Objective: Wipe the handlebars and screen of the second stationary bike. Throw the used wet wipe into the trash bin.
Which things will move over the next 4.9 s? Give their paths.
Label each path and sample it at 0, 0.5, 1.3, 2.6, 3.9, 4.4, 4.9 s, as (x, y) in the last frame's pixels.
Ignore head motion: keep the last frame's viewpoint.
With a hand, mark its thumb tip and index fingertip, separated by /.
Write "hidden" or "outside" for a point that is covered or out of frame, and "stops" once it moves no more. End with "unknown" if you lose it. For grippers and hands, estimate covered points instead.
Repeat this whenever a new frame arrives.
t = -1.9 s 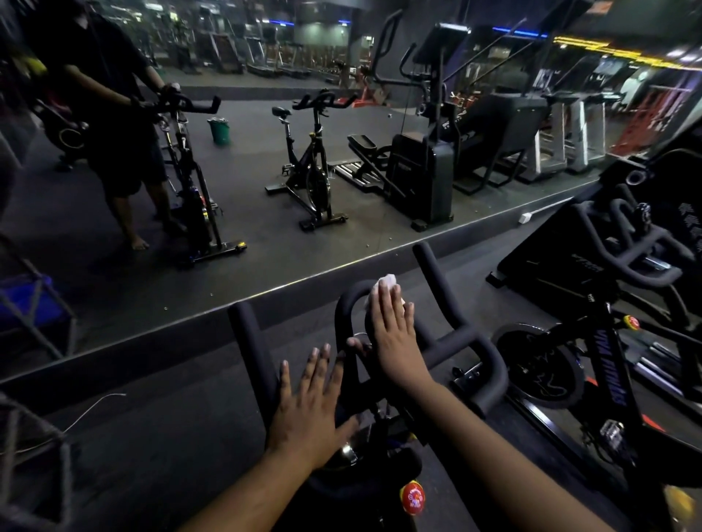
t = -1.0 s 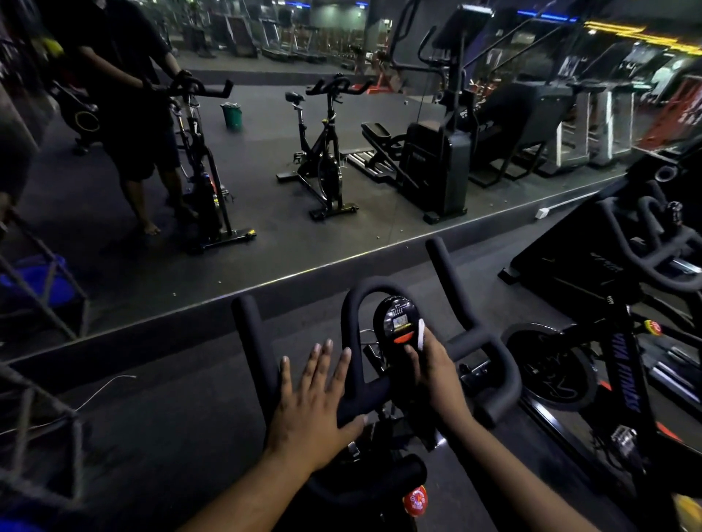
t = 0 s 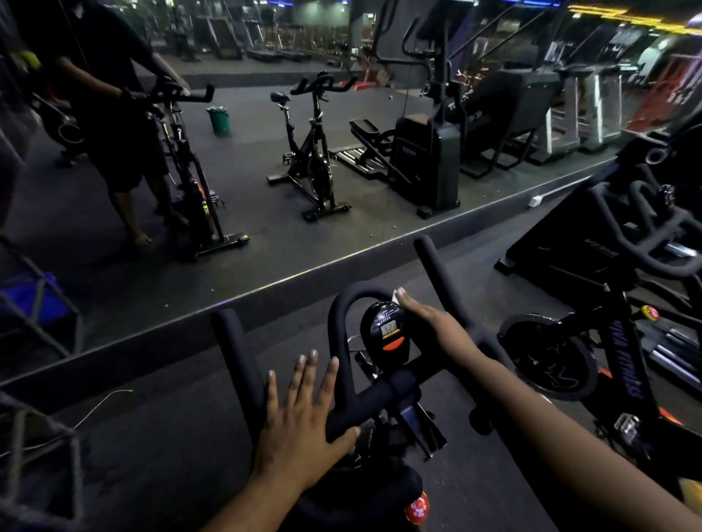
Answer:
white wet wipe: (396, 296) (416, 287) (337, 356) (347, 336) (252, 359) (311, 481) outside
left hand: (357, 429)/(327, 362) (357, 429)/(328, 361) (345, 437)/(306, 391) (311, 454)/(281, 395) (221, 392)/(232, 343) (285, 475)/(299, 415) outside
right hand: (400, 335)/(387, 313) (434, 291)/(424, 279) (343, 415)/(330, 399) (362, 388)/(357, 365) (241, 400)/(233, 362) (328, 513)/(316, 468) outside

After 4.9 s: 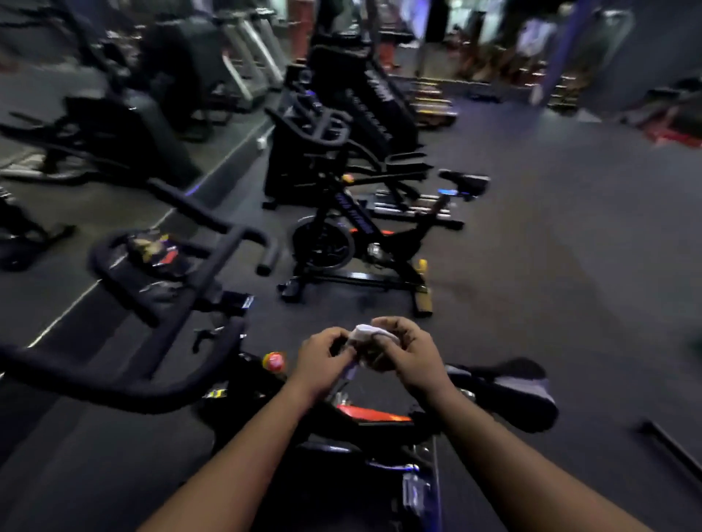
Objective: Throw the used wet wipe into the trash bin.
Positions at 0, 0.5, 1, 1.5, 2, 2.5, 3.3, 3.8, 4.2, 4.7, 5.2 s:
white wet wipe: (367, 336) outside outside outside outside outside outside outside outside outside outside
left hand: (356, 347)/(356, 348) outside outside outside outside outside outside outside outside outside outside
right hand: (378, 338)/(376, 329) outside outside outside outside outside outside outside outside outside outside

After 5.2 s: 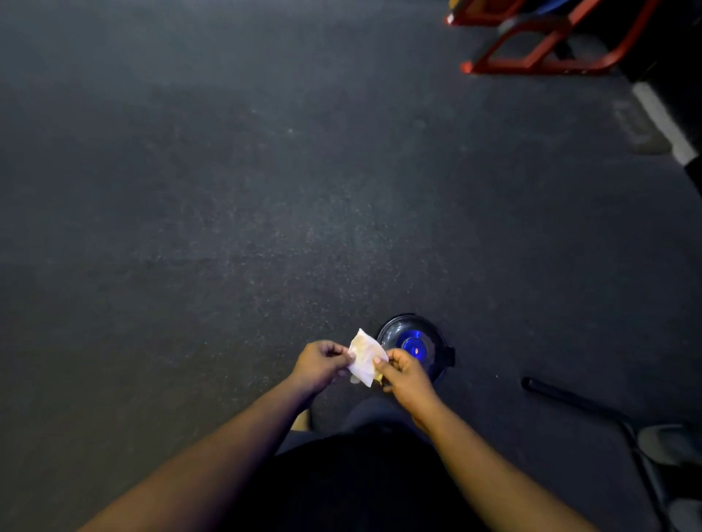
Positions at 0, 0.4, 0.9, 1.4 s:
white wet wipe: (366, 358) (375, 332) (396, 330) (419, 333)
left hand: (352, 361)/(350, 361) (360, 331)/(360, 332) (380, 327)/(384, 327) (404, 329)/(407, 330)
right hand: (374, 362)/(378, 368) (381, 337)/(385, 343) (401, 337)/(403, 340) (425, 340)/(424, 342)

